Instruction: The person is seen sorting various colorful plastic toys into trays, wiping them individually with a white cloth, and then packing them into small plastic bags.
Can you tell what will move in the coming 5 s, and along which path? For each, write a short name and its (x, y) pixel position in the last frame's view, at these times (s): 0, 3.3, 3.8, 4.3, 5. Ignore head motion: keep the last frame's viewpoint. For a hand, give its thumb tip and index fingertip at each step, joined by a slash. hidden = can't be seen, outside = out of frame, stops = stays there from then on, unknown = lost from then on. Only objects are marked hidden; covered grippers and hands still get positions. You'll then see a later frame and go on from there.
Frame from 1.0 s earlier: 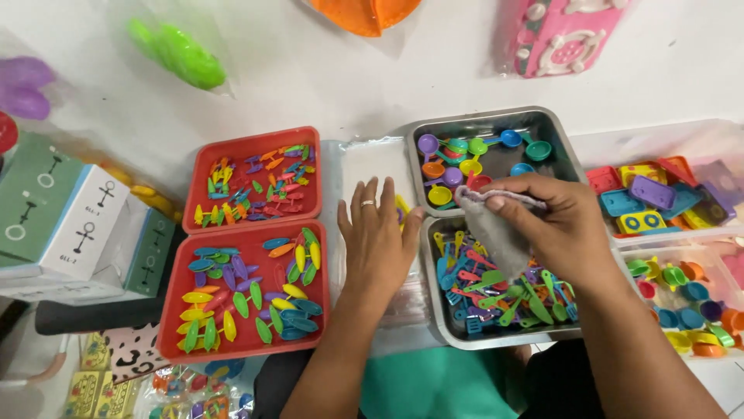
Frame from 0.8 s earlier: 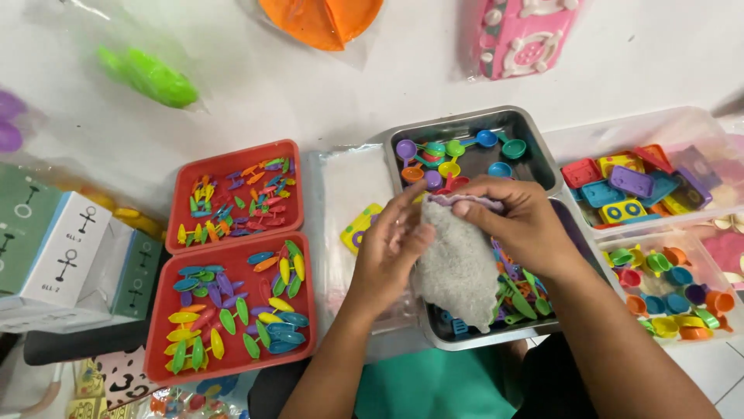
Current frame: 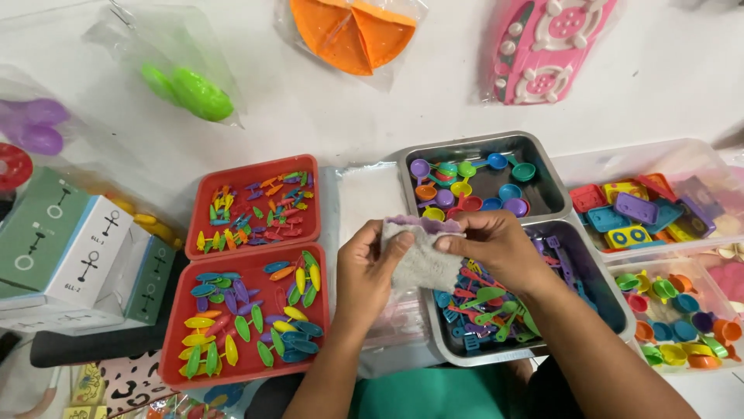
grey-white cloth with purple backing: (422, 253) hidden hidden hidden (420, 230)
right hand: (441, 248)/(440, 241) (704, 310)/(701, 295) (655, 295)/(651, 289) (651, 314)/(664, 305) (668, 226)/(658, 203)

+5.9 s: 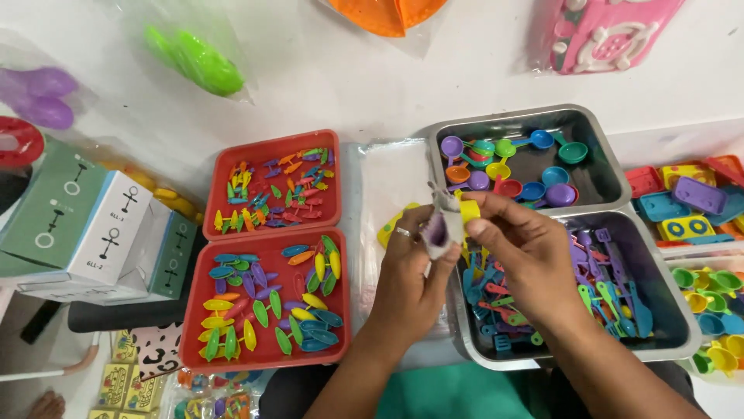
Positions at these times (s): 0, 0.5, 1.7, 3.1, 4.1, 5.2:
grey-white cloth with purple backing: (442, 221) (433, 223) (428, 209) (437, 214) (427, 249) (429, 237)
small yellow toy pot: (468, 213) (463, 226) (450, 226) (472, 221) (453, 267) (463, 245)
left hand: (449, 240)/(463, 238) (412, 234)/(451, 214) (413, 236)/(432, 260) (417, 237)/(439, 243) (427, 273)/(427, 246) (424, 256)/(438, 258)
right hand: (462, 230)/(462, 200) (463, 255)/(462, 206) (457, 247)/(457, 205) (462, 251)/(469, 199) (445, 300)/(442, 247) (443, 280)/(467, 220)

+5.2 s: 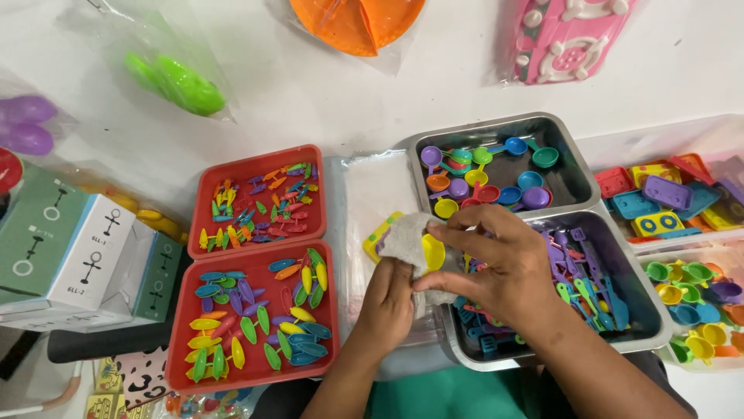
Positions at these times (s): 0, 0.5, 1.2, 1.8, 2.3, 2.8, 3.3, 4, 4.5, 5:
grey-white cloth with purple backing: (407, 247) (409, 239) (400, 236) (407, 240) (419, 230) (422, 242) (381, 223) (389, 224) (396, 231) (414, 237)
small yellow toy pot: (431, 251) (433, 235) (425, 237) (424, 237) (438, 229) (426, 231) (415, 232) (406, 237) (413, 239) (435, 223)
left hand: (402, 265)/(417, 266) (413, 271)/(422, 242) (416, 269)/(404, 231) (419, 246)/(411, 251) (428, 257)/(431, 251) (417, 258)/(413, 247) (388, 237)/(388, 226) (403, 239)/(394, 229) (411, 243)/(411, 229) (415, 240)/(419, 227)
right hand: (416, 287)/(433, 228) (430, 275)/(438, 213) (442, 240)/(435, 226) (428, 249)/(426, 247) (442, 231)/(444, 221) (432, 254)/(429, 237) (431, 249)/(435, 240) (418, 260)/(420, 255) (429, 256)/(420, 226) (440, 238)/(442, 196)

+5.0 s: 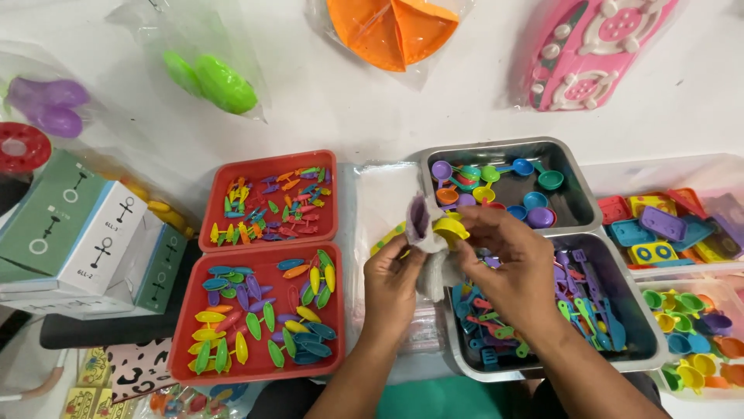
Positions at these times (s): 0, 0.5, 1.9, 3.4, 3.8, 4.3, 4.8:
grey-white cloth with purple backing: (427, 241) (421, 237) (427, 234) (355, 226) (305, 241) (290, 243) (304, 243)
small yellow toy pot: (450, 228) (448, 226) (449, 230) (449, 224) (390, 239) (390, 242) (395, 207)
yellow toy stove with purple burners: (387, 240) (387, 240) (387, 240) (387, 240) (387, 240) (382, 250) (379, 216)
left hand: (427, 244)/(432, 232) (427, 238)/(428, 233) (426, 251)/(438, 229) (351, 236)/(360, 220) (291, 229)/(294, 225) (268, 226)/(280, 223) (293, 227)/(291, 221)
right hand: (453, 243)/(459, 202) (456, 246)/(461, 230) (459, 248)/(456, 220) (464, 216)/(463, 205) (397, 226)/(392, 226) (401, 266)/(377, 233) (406, 232)/(382, 195)

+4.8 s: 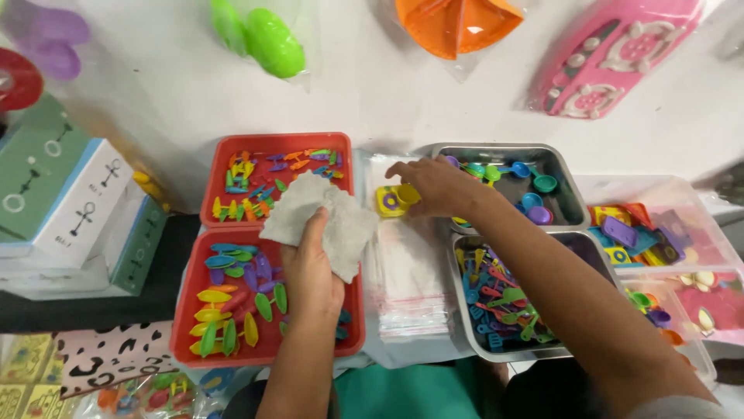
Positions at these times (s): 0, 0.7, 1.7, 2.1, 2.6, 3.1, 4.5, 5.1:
grey-white cloth with purple backing: (325, 221) (361, 210) (411, 212) (437, 217) (452, 211) (451, 219) (429, 215) (484, 253)
yellow toy stove with purple burners: (396, 200) (417, 189) stops
purple toy frying pan: hidden hidden (475, 209) (442, 235) (452, 217) hidden (422, 226) (422, 227)
left hand: (319, 203)/(310, 199) (359, 198)/(344, 187) (395, 205)/(395, 215) (425, 227)/(436, 248) (462, 234)/(463, 232) (448, 234)/(445, 236) (424, 235)/(439, 237) (449, 261)/(476, 226)
right hand: (415, 219)/(392, 181) (511, 187)/(501, 181) (488, 205)/(487, 189) (476, 227)/(475, 209) (483, 237)/(477, 228) (468, 258)/(458, 235) (462, 254)/(450, 236) (499, 264)/(490, 260)

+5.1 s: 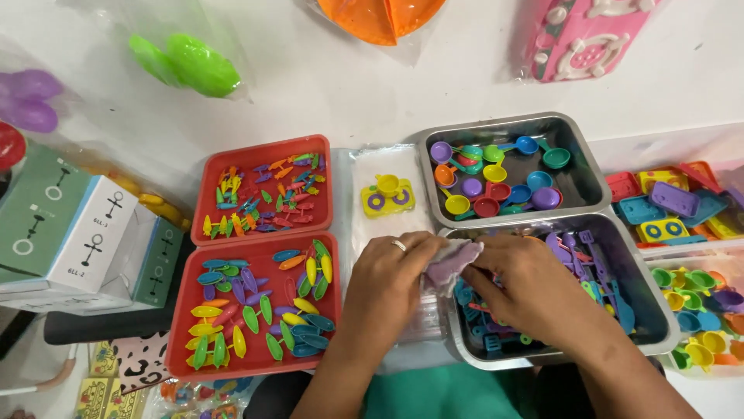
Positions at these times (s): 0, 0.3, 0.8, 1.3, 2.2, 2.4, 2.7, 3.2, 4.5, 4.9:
grey-white cloth with purple backing: (450, 263) (458, 272) (386, 222) (434, 234) (297, 201) (286, 209) (295, 203) (367, 210) (368, 216) (381, 221)
purple toy frying pan: (401, 231) (401, 232) (401, 233) (416, 233) (441, 234) (415, 244) (419, 233) stops
left hand: (413, 273)/(437, 235) (439, 275)/(452, 248) (397, 247)/(401, 239) (419, 236)/(419, 262) (313, 228)/(318, 205) (254, 222)/(287, 190) (268, 216)/(309, 193) (374, 225)/(366, 213) (369, 237)/(367, 215) (378, 242)/(375, 222)
right hand: (470, 274)/(461, 269) (474, 277)/(474, 277) (429, 267)/(415, 256) (471, 239)/(461, 233) (461, 215)/(453, 199) (419, 239)/(416, 234) (458, 216)/(458, 212) (508, 266)/(515, 257) (570, 290)/(565, 278) (591, 256)/(581, 224)

